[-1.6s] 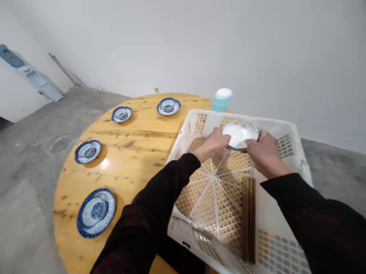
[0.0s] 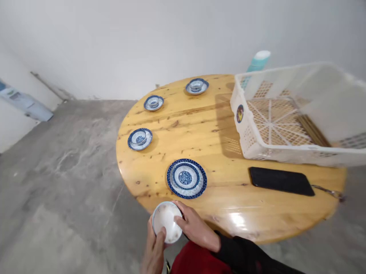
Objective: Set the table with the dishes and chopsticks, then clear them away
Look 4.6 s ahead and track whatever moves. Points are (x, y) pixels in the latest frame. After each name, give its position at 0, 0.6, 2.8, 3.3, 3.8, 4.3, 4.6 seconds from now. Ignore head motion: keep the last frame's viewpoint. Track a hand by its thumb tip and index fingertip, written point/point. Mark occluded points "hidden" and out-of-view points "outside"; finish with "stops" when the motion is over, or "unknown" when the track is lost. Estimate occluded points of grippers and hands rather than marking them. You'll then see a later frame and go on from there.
small white dish: (168, 221) (178, 149) (180, 119) (178, 117) (185, 112) (231, 172) (231, 177)
left hand: (163, 223)/(156, 213) (173, 148)/(175, 148) (174, 119)/(176, 121) (171, 116)/(172, 116) (177, 111)/(178, 111) (185, 148)/(187, 150) (173, 152)/(175, 153)
right hand: (177, 218)/(167, 205) (183, 152)/(180, 147) (184, 123)/(184, 124) (185, 120)/(185, 120) (194, 118)/(193, 116) (244, 185)/(241, 179) (243, 188)/(242, 182)

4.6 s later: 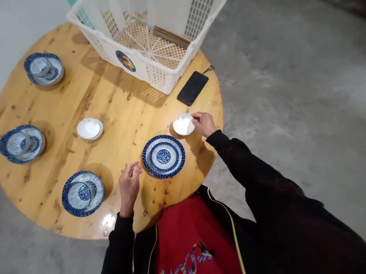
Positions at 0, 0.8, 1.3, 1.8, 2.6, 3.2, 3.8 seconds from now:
small white dish: (184, 124) (184, 126) (184, 127) (189, 131) stops
small white dish: (89, 128) (89, 128) (89, 128) (89, 128) (92, 133) (97, 143) (133, 204)
left hand: (137, 166)/(139, 164) (142, 167)/(145, 166) (137, 167)/(138, 165) (104, 165)/(107, 161) (86, 138)/(85, 139) (86, 152)/(86, 147) (127, 208)/(131, 203)
right hand: (194, 122)/(188, 119) (195, 124)/(189, 121) (195, 121)/(193, 118) (198, 115)/(195, 116) (120, 131)/(118, 132) (113, 146)/(116, 145) (139, 199)/(143, 200)

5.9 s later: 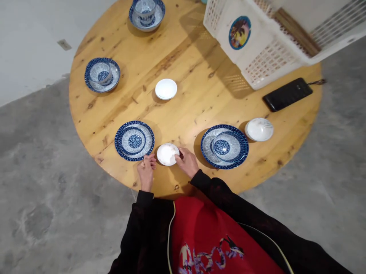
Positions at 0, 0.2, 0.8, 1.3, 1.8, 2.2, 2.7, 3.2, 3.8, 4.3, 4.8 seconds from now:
left hand: (147, 155)/(155, 155) (148, 155)/(156, 157) (146, 156)/(155, 158) (154, 159)/(159, 164) (139, 152)/(146, 158) (141, 154)/(147, 158) (152, 154)/(157, 160) (163, 153)/(165, 159) (159, 156)/(162, 162) (159, 196)/(159, 194) (167, 239)/(164, 228)
right hand: (177, 156)/(175, 150) (177, 157)/(176, 151) (177, 158)/(176, 152) (176, 157)/(175, 151) (177, 154)/(174, 150) (178, 153)/(175, 148) (179, 149)/(176, 144) (179, 148)/(177, 144) (191, 177)/(186, 173) (194, 200)/(189, 195) (190, 224)/(185, 217)

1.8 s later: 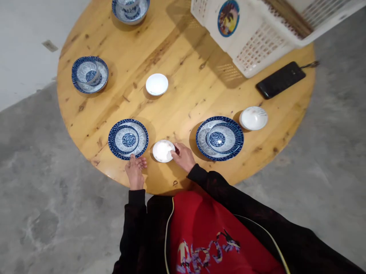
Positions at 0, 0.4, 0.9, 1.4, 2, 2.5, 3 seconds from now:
left hand: (133, 153)/(142, 157) (136, 154)/(142, 158) (147, 153)/(153, 159) (157, 151)/(160, 157) (154, 155)/(158, 160) (158, 194)/(157, 192) (168, 235)/(165, 225)
right hand: (172, 151)/(169, 147) (173, 149)/(170, 145) (174, 145)/(170, 141) (173, 144)/(172, 140) (188, 172)/(183, 168) (193, 194)/(188, 190) (190, 218)/(185, 212)

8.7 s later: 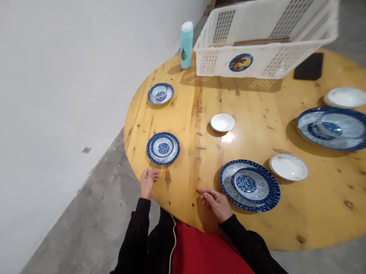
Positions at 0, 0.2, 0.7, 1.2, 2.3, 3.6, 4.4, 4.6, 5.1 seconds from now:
small white dish: (222, 123) (222, 123) (222, 123) (222, 123) (222, 123) hidden (191, 165) stops
left hand: (152, 167)/(154, 171) (148, 156)/(150, 161) (150, 152)/(148, 157) (149, 151)/(147, 157) (149, 149)/(149, 155) (177, 167)/(179, 170) (181, 167)/(180, 175) stops
right hand: (202, 193)/(201, 193) (193, 184)/(193, 185) (172, 155)/(172, 159) (173, 155)/(173, 159) (195, 149)/(194, 149) unknown

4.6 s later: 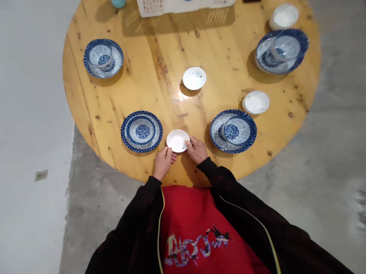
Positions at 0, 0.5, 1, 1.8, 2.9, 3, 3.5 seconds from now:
small white dish: (194, 78) (194, 78) (194, 78) (194, 78) (185, 81) (179, 84) (114, 140)
left hand: (172, 148)/(173, 155) (171, 148)/(173, 156) (167, 147)/(169, 154) (170, 148)/(171, 155) (150, 161)/(154, 166) (145, 159)/(150, 163) (128, 144)/(130, 150)
right hand: (186, 141)/(188, 146) (185, 141)/(185, 142) (189, 133)/(188, 132) (188, 138)/(184, 138) (190, 89)/(193, 91) (189, 92)/(190, 93) (143, 135)/(146, 137)

